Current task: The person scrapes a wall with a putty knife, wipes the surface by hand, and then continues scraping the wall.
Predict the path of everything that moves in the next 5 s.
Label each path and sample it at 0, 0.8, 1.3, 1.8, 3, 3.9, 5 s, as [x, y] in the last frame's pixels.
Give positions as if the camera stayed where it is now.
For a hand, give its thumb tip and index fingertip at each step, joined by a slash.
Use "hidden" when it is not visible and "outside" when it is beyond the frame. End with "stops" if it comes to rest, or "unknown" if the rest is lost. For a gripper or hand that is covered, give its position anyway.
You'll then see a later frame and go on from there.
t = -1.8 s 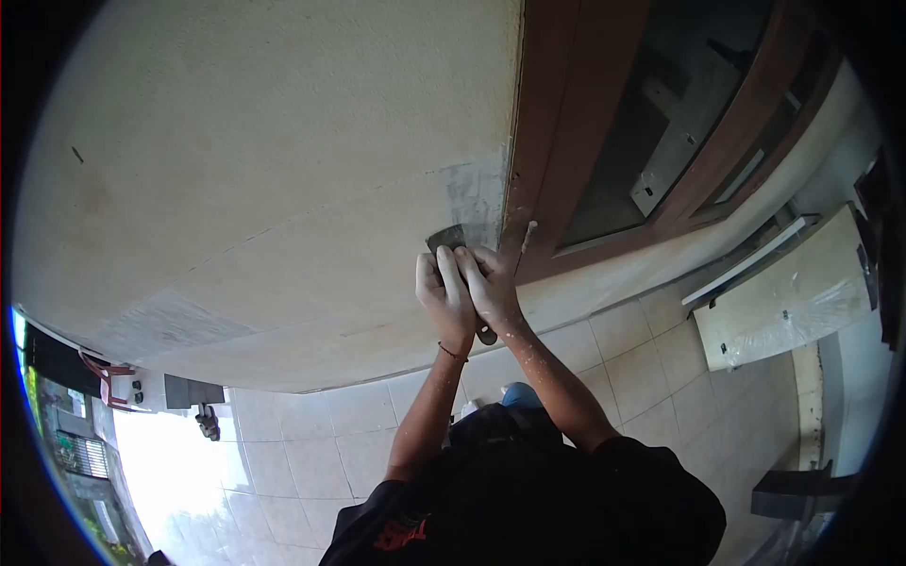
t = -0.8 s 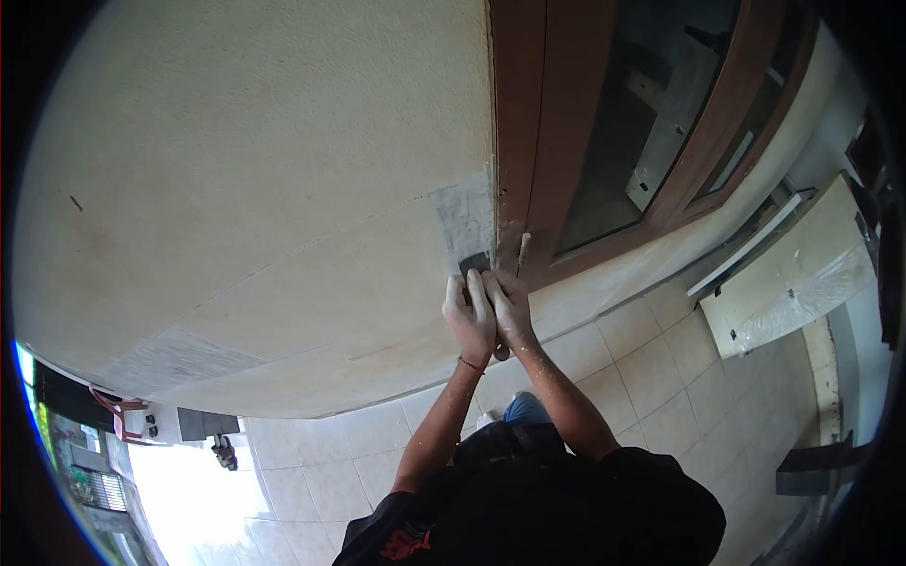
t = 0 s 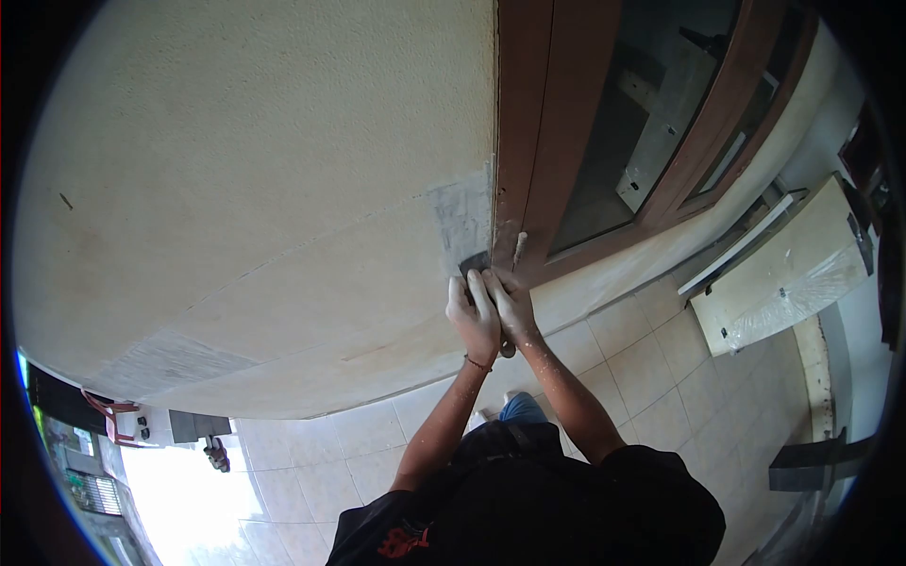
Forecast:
metal putty knife: [490, 300] [489, 298] [485, 257] [492, 294] [604, 398] [539, 353] [490, 322]
left hand: [473, 273]/[477, 294] [471, 265]/[474, 289] [464, 225]/[466, 252] [472, 257]/[473, 277] [519, 273]/[469, 260] [496, 347]/[498, 350] [478, 304]/[480, 315]
right hand: [485, 273]/[484, 291] [484, 265]/[482, 282] [481, 213]/[478, 239] [487, 256]/[482, 272] [602, 368]/[587, 378] [534, 331]/[535, 343] [486, 289]/[491, 305]

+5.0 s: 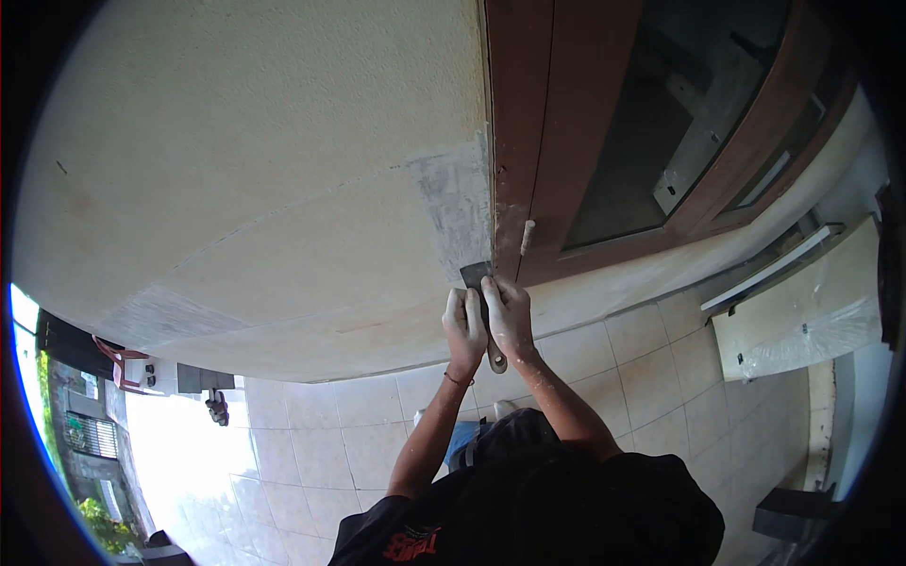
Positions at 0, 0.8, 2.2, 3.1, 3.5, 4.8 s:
metal putty knife: [486, 316] [487, 310] [491, 308] [485, 292] [487, 293] [492, 290]
left hand: [475, 294]/[476, 306] [473, 293]/[479, 308] [475, 286]/[482, 300] [469, 272]/[475, 288] [469, 267]/[472, 283] [469, 252]/[478, 274]
right hand: [487, 279]/[490, 298] [488, 280]/[489, 297] [488, 272]/[491, 292] [485, 255]/[489, 278] [485, 252]/[488, 273] [486, 229]/[488, 257]

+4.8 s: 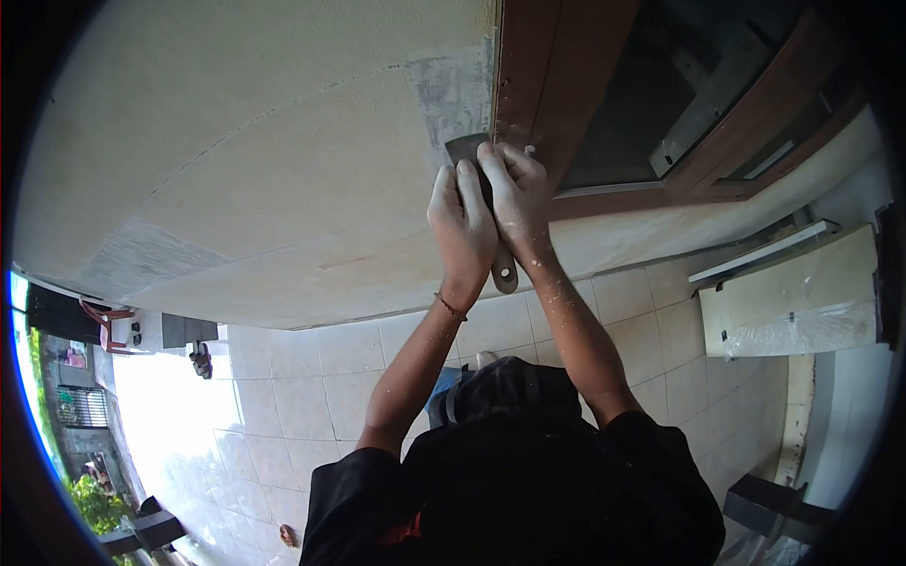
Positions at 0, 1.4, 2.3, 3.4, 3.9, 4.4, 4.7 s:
metal putty knife: [488, 209] [482, 171] [476, 159] [491, 162] [481, 154] [556, 342] [573, 358]
left hand: [466, 167]/[474, 193] [456, 129]/[471, 149] [446, 104]/[466, 129] [463, 100]/[476, 128] [455, 94]/[482, 122] [440, 117]/[338, 81] [500, 201]/[473, 172]
right hand: [486, 145]/[486, 176] [484, 100]/[484, 137] [474, 79]/[472, 118] [489, 77]/[494, 118] [483, 70]/[486, 108] [547, 316]/[548, 331] [570, 337]/[570, 354]

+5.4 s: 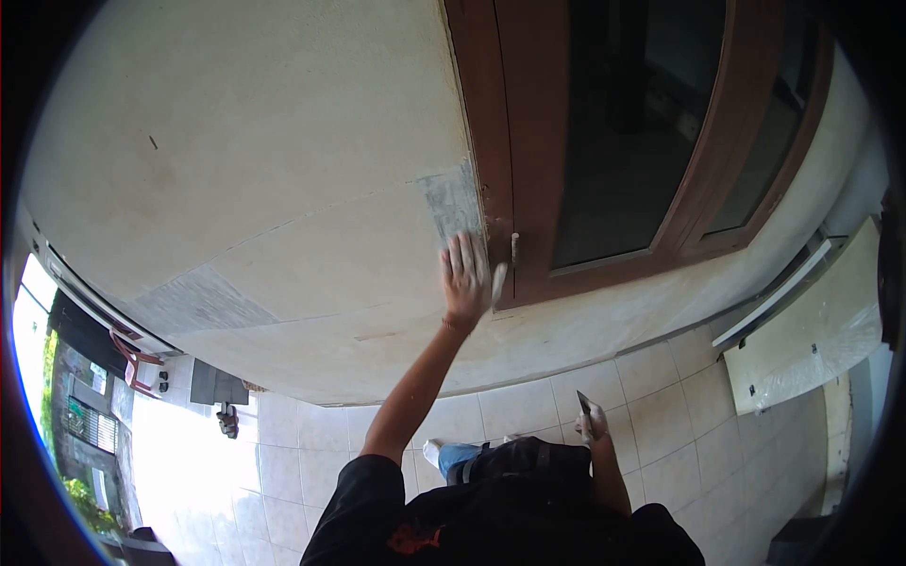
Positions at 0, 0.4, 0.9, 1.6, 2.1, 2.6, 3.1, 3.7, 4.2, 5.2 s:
metal putty knife: [586, 416] [536, 348] [485, 270] [482, 271] [480, 246] [483, 270] [481, 273] [477, 263] [472, 257] [486, 335]
left hand: [502, 270]/[474, 241] [498, 302]/[501, 319] [475, 243]/[482, 259] [472, 238]/[483, 251] [468, 213]/[477, 230] [469, 239]/[486, 250] [468, 243]/[482, 252] [462, 227]/[478, 237] [456, 221]/[475, 230] [476, 301]/[485, 311]
right hand: [587, 399]/[581, 412] [537, 313]/[540, 329] [488, 227]/[492, 250] [483, 225]/[490, 248] [481, 198]/[487, 224] [481, 227]/[486, 247] [482, 229]/[488, 253] [477, 214]/[483, 240] [471, 208]/[478, 235] [486, 291]/[493, 309]

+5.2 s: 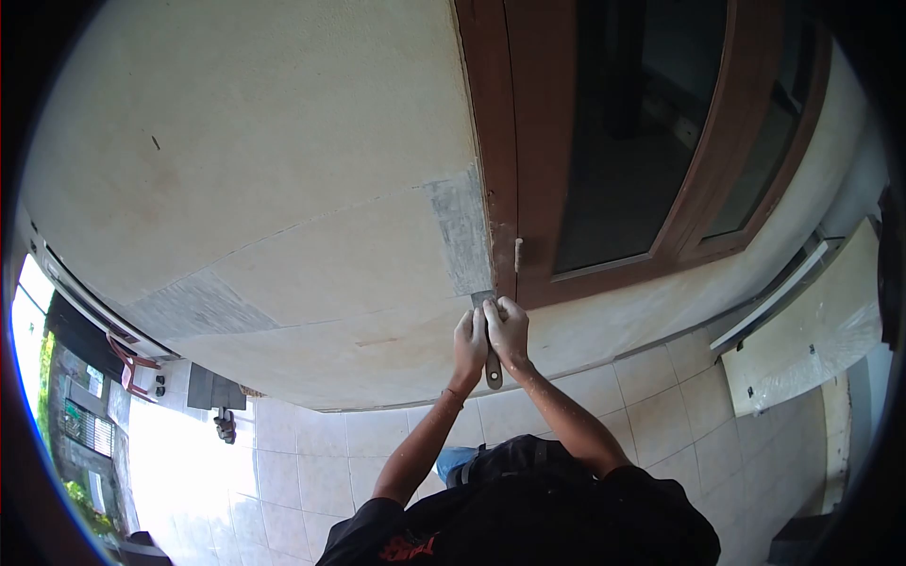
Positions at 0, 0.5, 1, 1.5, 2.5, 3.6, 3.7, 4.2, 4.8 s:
metal putty knife: [488, 340] [514, 360] [529, 386] [567, 392] [581, 402] [565, 385] [563, 387] [574, 396] [578, 409]
left hand: [478, 305]/[488, 316] [497, 330]/[515, 330] [484, 323]/[489, 333] [495, 277]/[471, 252] [512, 284]/[460, 251] [493, 223]/[461, 197] [497, 225]/[469, 198] [506, 240]/[465, 208] [490, 411]/[478, 411]
right hand: [488, 296]/[495, 313] [503, 324]/[521, 341] [527, 349]/[531, 364] [573, 366]/[574, 380] [586, 379]/[581, 393] [570, 361]/[567, 375] [567, 362]/[565, 375] [579, 373]/[575, 390] [584, 388]/[578, 400]

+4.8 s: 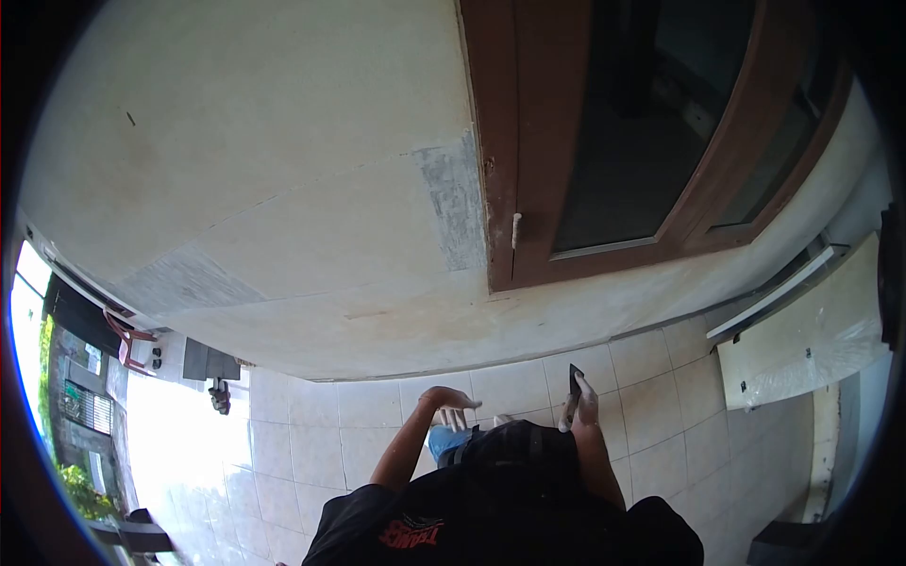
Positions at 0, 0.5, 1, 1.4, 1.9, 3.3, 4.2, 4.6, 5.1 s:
metal putty knife: [572, 395] [502, 381] [443, 377] [462, 337] [477, 292] [470, 287] [466, 289] [472, 290] [460, 296]
left hand: [481, 391]/[469, 389] [458, 367]/[472, 369] [424, 351]/[436, 359] [451, 334]/[435, 336] [484, 293]/[453, 283] [489, 286]/[447, 281] [471, 289]/[439, 283] [475, 287]/[440, 281] [464, 287]/[432, 284]
right hand: [579, 374]/[573, 385] [499, 358]/[495, 360] [444, 363]/[439, 362] [454, 328]/[444, 319] [474, 282]/[467, 283] [471, 279]/[465, 277] [466, 280]/[460, 276] [468, 281]/[462, 277] [453, 289]/[447, 283]

